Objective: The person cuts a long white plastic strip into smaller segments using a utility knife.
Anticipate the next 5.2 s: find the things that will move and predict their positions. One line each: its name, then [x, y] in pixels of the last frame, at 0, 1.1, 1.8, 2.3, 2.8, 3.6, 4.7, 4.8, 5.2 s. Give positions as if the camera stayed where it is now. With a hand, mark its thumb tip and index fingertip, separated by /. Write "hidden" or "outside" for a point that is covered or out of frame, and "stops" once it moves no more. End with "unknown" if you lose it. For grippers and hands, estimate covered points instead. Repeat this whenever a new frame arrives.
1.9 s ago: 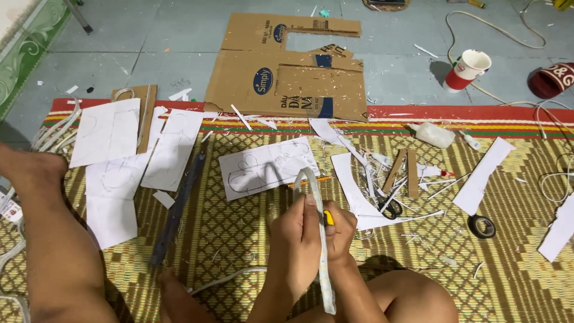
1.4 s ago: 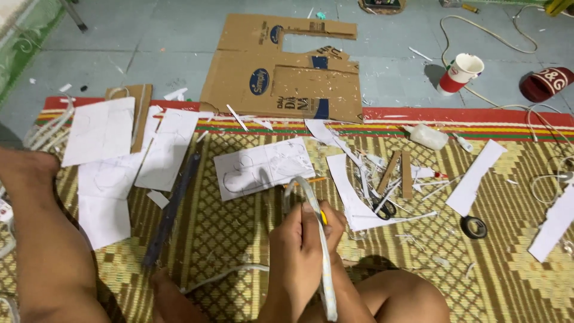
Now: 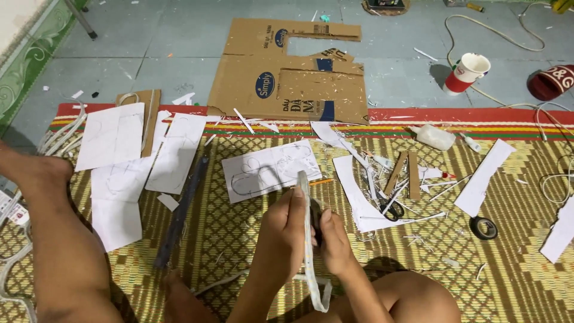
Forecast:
long white plastic strip: [309, 247] [331, 250] [340, 254] [333, 249] [332, 245] [328, 249] [332, 251] [333, 252] [349, 253]
yellow and black utility knife: [317, 221] [337, 220] [341, 222] [344, 223] [336, 221] [338, 223] [340, 218] [342, 219] [352, 224]
left hand: [300, 194]/[314, 216] [325, 217]/[341, 222] [333, 226]/[343, 220] [326, 206]/[332, 228] [325, 198]/[327, 218] [323, 199]/[324, 216] [329, 213]/[338, 223] [332, 210]/[339, 231] [341, 221]/[351, 243]
right hand: [325, 212]/[311, 233] [339, 233]/[327, 229] [325, 217]/[321, 222] [345, 232]/[334, 225] [344, 230]/[326, 233] [342, 231]/[329, 230] [343, 231]/[327, 222] [348, 229]/[331, 221] [357, 236]/[338, 225]

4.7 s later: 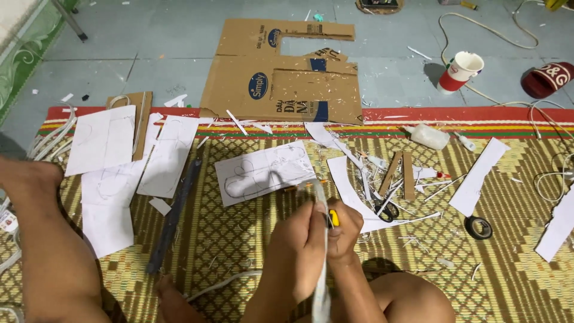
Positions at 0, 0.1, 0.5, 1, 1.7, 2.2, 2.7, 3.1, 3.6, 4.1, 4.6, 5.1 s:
long white plastic strip: [325, 251] [326, 252] [342, 253] [378, 241] [313, 249] [316, 241] [316, 250] [320, 249] [330, 244] [320, 240] [314, 249] [319, 255]
yellow and black utility knife: [334, 218] [335, 218] [345, 224] [337, 220] [325, 214] [325, 219] [326, 222] [328, 221] [352, 197] [330, 215] [329, 218] [325, 213]
left hand: [322, 213]/[331, 223] [324, 210]/[332, 231] [334, 221]/[344, 242] [358, 237]/[377, 250] [308, 207]/[317, 190] [311, 215]/[311, 213] [306, 205]/[316, 218] [313, 206]/[319, 225] [331, 227]/[333, 244] [317, 211]/[320, 216] [307, 201]/[315, 213] [307, 201]/[313, 205]
right hand: [336, 231]/[321, 221] [341, 229]/[325, 221] [350, 236]/[332, 224] [345, 198]/[343, 196] [331, 217]/[324, 235] [320, 223]/[318, 234] [325, 229]/[321, 238] [327, 229]/[321, 235] [364, 202]/[338, 211] [335, 222]/[326, 232] [320, 216]/[327, 231] [322, 210]/[322, 227]

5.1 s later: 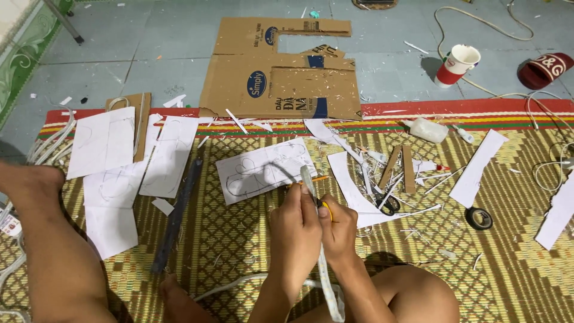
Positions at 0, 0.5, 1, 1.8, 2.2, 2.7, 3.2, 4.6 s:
long white plastic strip: [320, 251] [309, 254] [307, 257] [322, 251] [323, 256] [312, 255] [298, 235] [277, 263]
yellow and black utility knife: [326, 210] [318, 212] [316, 216] [324, 210] [328, 213] [316, 211] [350, 197] [319, 200]
left hand: [307, 198]/[313, 202] [299, 201]/[313, 211] [294, 205]/[311, 224] [312, 204]/[316, 212] [315, 208]/[331, 218] [299, 209]/[312, 227] [291, 190]/[297, 214] [284, 219]/[284, 224]
right hand: [322, 207]/[322, 224] [318, 212]/[314, 227] [316, 221]/[311, 230] [329, 215]/[318, 228] [330, 222]/[320, 223] [317, 220]/[305, 211] [360, 198]/[338, 212] [326, 205]/[315, 176]

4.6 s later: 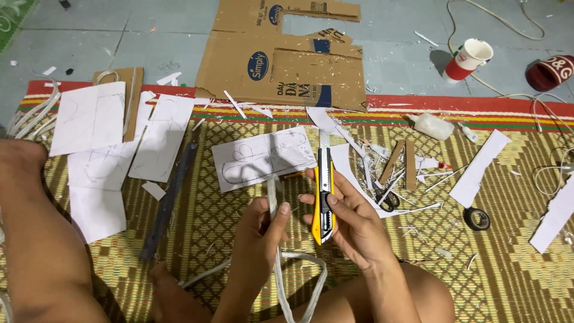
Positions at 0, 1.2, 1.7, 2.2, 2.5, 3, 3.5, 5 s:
long white plastic strip: [277, 256] [300, 254] [291, 254] [300, 253] [327, 222] [332, 232] [326, 232] [308, 234]
yellow and black utility knife: [324, 193] [356, 205] [352, 200] [366, 207] [377, 214] [381, 217] [375, 212] [328, 193]
left hand: [286, 211]/[286, 216] [298, 205]/[310, 236] [299, 205]/[308, 232] [317, 216]/[325, 234] [328, 234]/[331, 240] [328, 253]/[344, 243] [320, 253]/[337, 239] [313, 185]/[317, 188]
right hand: [331, 199]/[320, 168] [325, 203]/[322, 204] [322, 208]/[323, 192] [334, 212]/[337, 202] [342, 220]/[351, 207] [351, 220]/[362, 206] [344, 218]/[353, 202] [321, 192]/[320, 196]

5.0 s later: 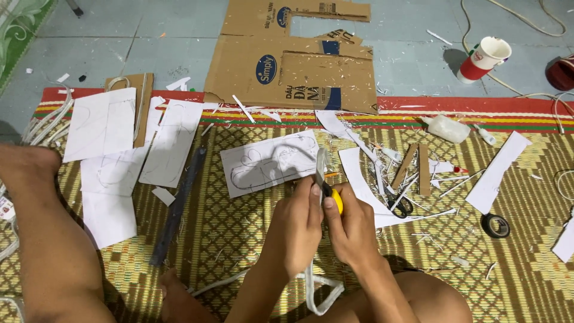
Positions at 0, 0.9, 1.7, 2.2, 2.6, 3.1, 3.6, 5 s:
long white plastic strip: [314, 242] [354, 223] [308, 244] [313, 251] [311, 255] [327, 250] [336, 225] [329, 225]
yellow and black utility knife: [335, 199] [373, 166] [331, 188] [333, 190] [342, 198] [348, 199] [362, 188] [379, 195]
left hand: [319, 192]/[323, 194] [356, 225]/[359, 215] [309, 168]/[329, 178] [328, 191]/[330, 158] [326, 196]/[331, 162] [330, 201]/[332, 163] [337, 234]/[334, 193] [325, 230]/[332, 214]
right hand: [327, 198]/[326, 202] [382, 166]/[359, 185] [339, 186]/[328, 213] [337, 187]/[332, 209] [334, 195]/[335, 208] [344, 195]/[337, 207] [384, 184]/[349, 200] [348, 193]/[345, 175]

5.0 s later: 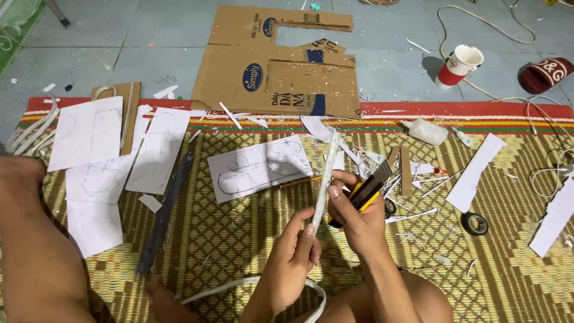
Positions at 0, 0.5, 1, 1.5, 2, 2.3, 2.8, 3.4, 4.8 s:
long white plastic strip: [316, 224] [312, 237] [287, 220] [301, 210] [298, 207] [300, 213] [277, 195] [271, 190] [271, 196]
yellow and black utility knife: [362, 193] [385, 165] [316, 221] [335, 198] [328, 197] [331, 193] [309, 212] [295, 215] [300, 219]
left hand: [312, 229]/[320, 213] [310, 267]/[320, 267] [245, 142]/[258, 133] [292, 245]/[300, 235] [282, 229]/[300, 220] [289, 233]/[308, 234] [271, 215]/[279, 194] [268, 207]/[271, 188] [266, 215]/[266, 196]
right hand: [333, 192]/[330, 175] [370, 150]/[359, 157] [295, 232]/[283, 215] [309, 201]/[314, 193] [314, 189]/[306, 197] [313, 193]/[311, 194] [300, 208]/[294, 217] [290, 217]/[291, 213] [291, 222]/[292, 216]

